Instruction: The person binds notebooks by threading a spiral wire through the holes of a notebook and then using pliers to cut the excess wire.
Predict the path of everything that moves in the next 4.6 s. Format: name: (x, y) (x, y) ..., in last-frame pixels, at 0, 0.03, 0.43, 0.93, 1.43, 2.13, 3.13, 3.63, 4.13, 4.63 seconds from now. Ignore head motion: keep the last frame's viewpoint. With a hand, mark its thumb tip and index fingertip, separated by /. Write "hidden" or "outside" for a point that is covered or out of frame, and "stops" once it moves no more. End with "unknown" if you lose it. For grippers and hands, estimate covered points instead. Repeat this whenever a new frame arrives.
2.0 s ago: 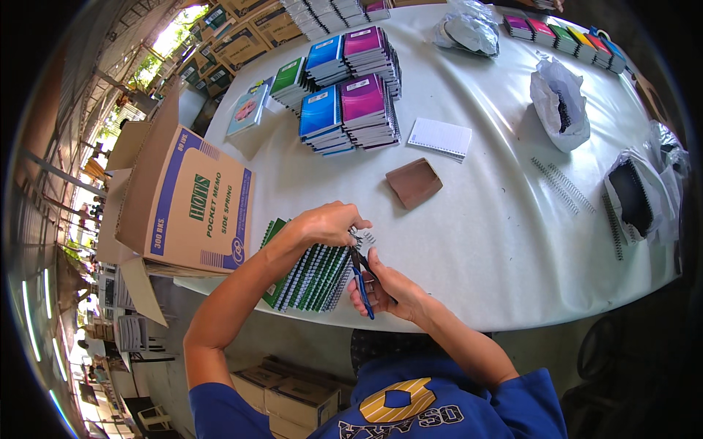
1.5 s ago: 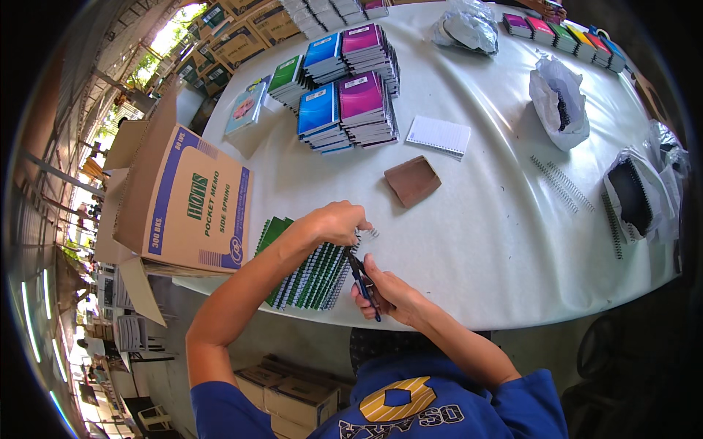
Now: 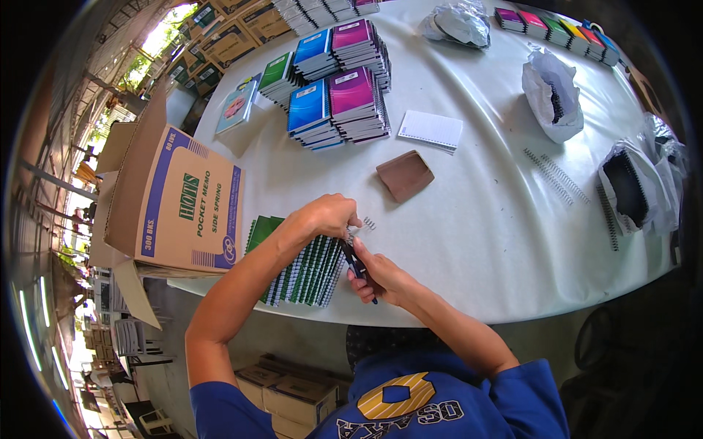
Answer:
blue-handled cutting pliers: (356, 266) (359, 270) (359, 268) (360, 273) (362, 276) (409, 247) (453, 235) stops
small spiral wire offcuts: (362, 226) (365, 225) (367, 225) (370, 223) (373, 224) (386, 216) (497, 106) (542, 58) hidden hidden
left hand: (344, 238)/(357, 223) (344, 238)/(357, 223) (341, 232)/(362, 222) (342, 231)/(364, 224) (351, 235)/(355, 231) (359, 238)/(373, 226) (331, 301)/(339, 269) (409, 316)/(426, 303) (428, 300)/(452, 289) (533, 313)/(564, 309)
right hand: (359, 239)/(351, 280) (359, 241)/(351, 282) (361, 238)/(353, 278) (365, 242)/(353, 283) (364, 243)/(354, 284) (400, 251)/(419, 255) (396, 255)/(403, 248) (527, 55)/(541, 65) (548, 91)/(550, 88) (609, 335)/(611, 333)

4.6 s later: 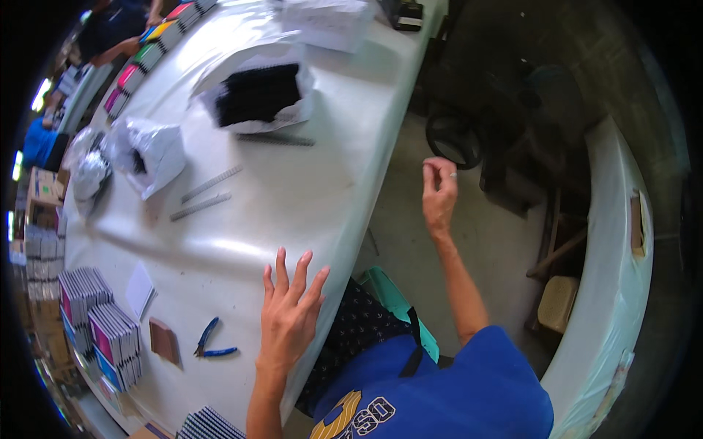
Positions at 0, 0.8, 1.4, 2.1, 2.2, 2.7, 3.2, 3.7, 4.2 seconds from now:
long spiral wire coil: (372, 241) (372, 241) (372, 241) (372, 241) (372, 241) (371, 243) (376, 232) (393, 194) hidden
teal plastic chair: (395, 305) (398, 303) (407, 283) stops
left hand: (312, 299)/(320, 268) (341, 240)/(356, 202) (343, 243)/(348, 202) (325, 256)/(334, 231) (318, 264)/(324, 235) (330, 291)/(338, 269) (329, 279)/(341, 257) (346, 255)/(355, 223) (345, 248)/(363, 213)
right hand: (425, 169)/(424, 166) (380, 313)/(380, 305) (395, 307)/(400, 305) (373, 236)/(372, 236) (367, 240)/(367, 239) (362, 252)/(367, 248) (372, 236)/(374, 233) (384, 199)/(388, 195) (399, 186)/(400, 186)

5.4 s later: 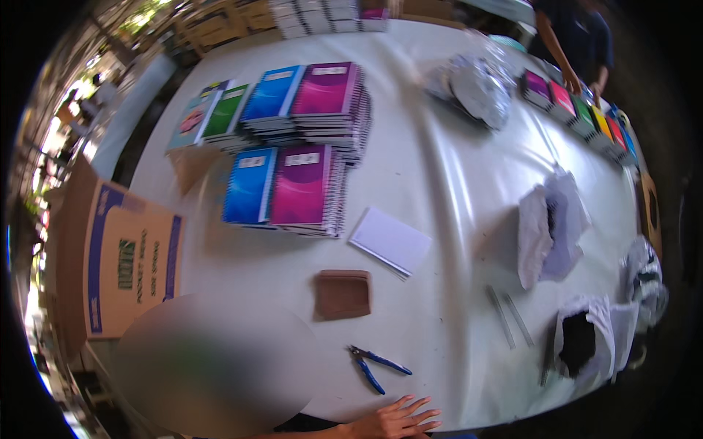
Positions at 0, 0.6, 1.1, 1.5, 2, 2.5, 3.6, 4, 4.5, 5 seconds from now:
stack of green spiral notebooks: (227, 342) (227, 342) (227, 342) (227, 342) (237, 303) (241, 321) (229, 373) (229, 373) (225, 382) (225, 382)
left hand: (408, 428)/(434, 419) (369, 423)/(387, 421) outside/(354, 431) (202, 402)/(179, 383) (193, 280)/(221, 289) (225, 296)/(234, 300) (185, 382)/(181, 352) (208, 384)/(190, 360) outside outside
right hand: (396, 385)/(396, 377) (369, 383)/(363, 376) (380, 418)/(375, 411) (325, 394)/(319, 381) (398, 331)/(405, 318) (296, 363)/(280, 344) (265, 353)/(253, 305) (266, 363)/(264, 317) (396, 434)/(389, 432) (400, 424)/(393, 420)

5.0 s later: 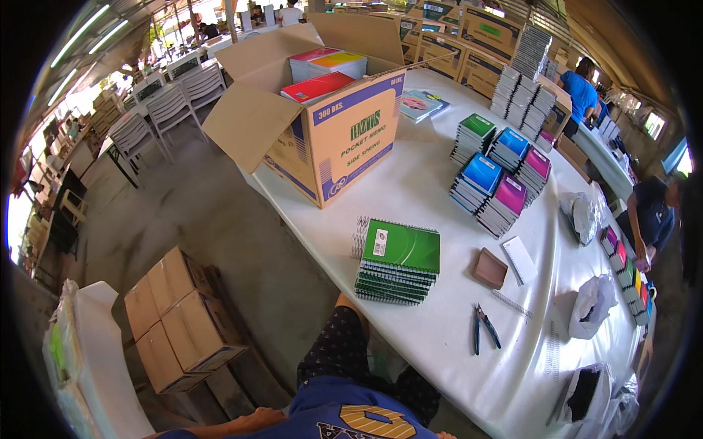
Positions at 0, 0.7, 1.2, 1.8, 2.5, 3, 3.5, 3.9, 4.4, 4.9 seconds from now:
blue-handled cutting pliers: (483, 327) (483, 327) (483, 327) (469, 329) (474, 272) (451, 272) (448, 276) (448, 274) (444, 281) (440, 289)
left hand: (282, 425)/(284, 423) (278, 426)/(282, 423) (269, 418)/(274, 416) (361, 296)/(329, 251) (414, 282)/(428, 238) (416, 276)/(426, 253) (417, 275)/(428, 253) unknown
right hand: (420, 421)/(415, 416) (415, 420)/(411, 412) outside (470, 349)/(482, 328) (474, 287)/(484, 273) (463, 270)/(455, 263) (474, 283)/(474, 276) (466, 275)/(455, 269) (466, 277)/(459, 267) (466, 289)/(457, 277)

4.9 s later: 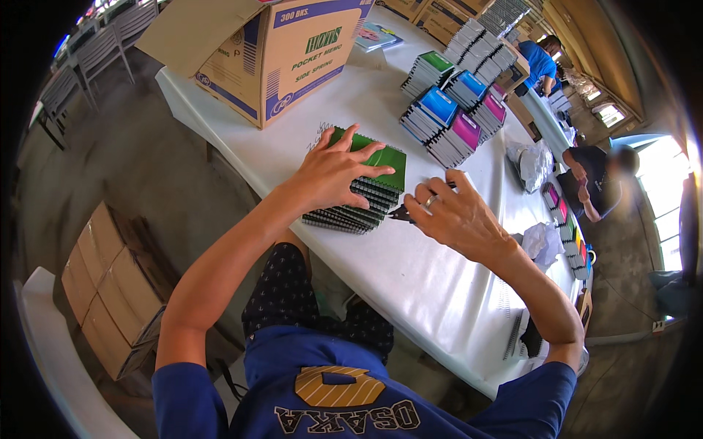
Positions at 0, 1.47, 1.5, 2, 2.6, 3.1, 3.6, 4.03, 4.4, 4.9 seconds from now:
blue-handled cutting pliers: (406, 213) (397, 221) (397, 222) (394, 227) hidden hidden (388, 229) (383, 228) (380, 230) (376, 234)
left hand: (362, 206)/(391, 173) (363, 204)/(391, 170) (362, 204)/(391, 170) (366, 205)/(392, 170) (355, 233)/(391, 173) (383, 207)/(395, 151) (381, 182)/(380, 158) (380, 182)/(380, 157) unknown
right hand: (432, 215)/(423, 202) (420, 230)/(414, 220) (422, 234)/(416, 224) (421, 238)/(414, 227) (398, 177)/(383, 181) (407, 193)/(403, 191) (412, 237)/(399, 223) (410, 245)/(409, 236) (403, 237)/(392, 229) (403, 242)/(390, 233)

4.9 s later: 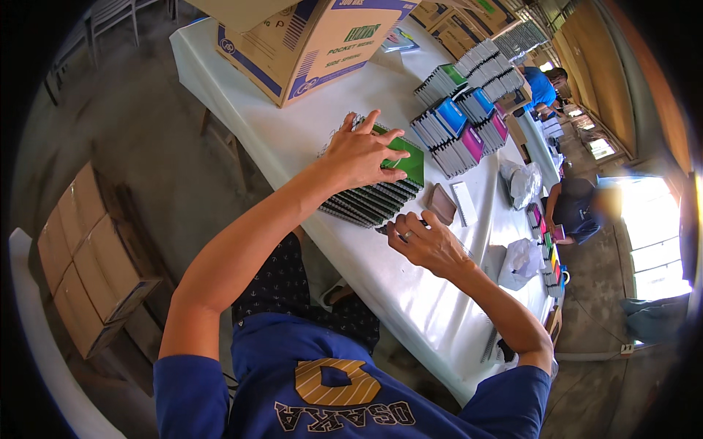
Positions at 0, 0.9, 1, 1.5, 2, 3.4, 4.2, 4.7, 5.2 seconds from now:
blue-handled cutting pliers: (387, 228) (388, 226) (387, 227) (385, 227) (384, 226) (423, 259) stops
stack of green spiral notebooks: (373, 177) (373, 176) (373, 176) (373, 176) hidden (364, 173) (375, 201) (373, 194) (340, 166)
right hand: (409, 240)/(399, 229) (406, 242)/(398, 231) (403, 245)/(397, 234) (406, 236)/(397, 226) (407, 243)/(403, 231) (406, 124)/(380, 143) (416, 221)/(385, 208) (367, 230)/(375, 197) (368, 205)/(392, 185)

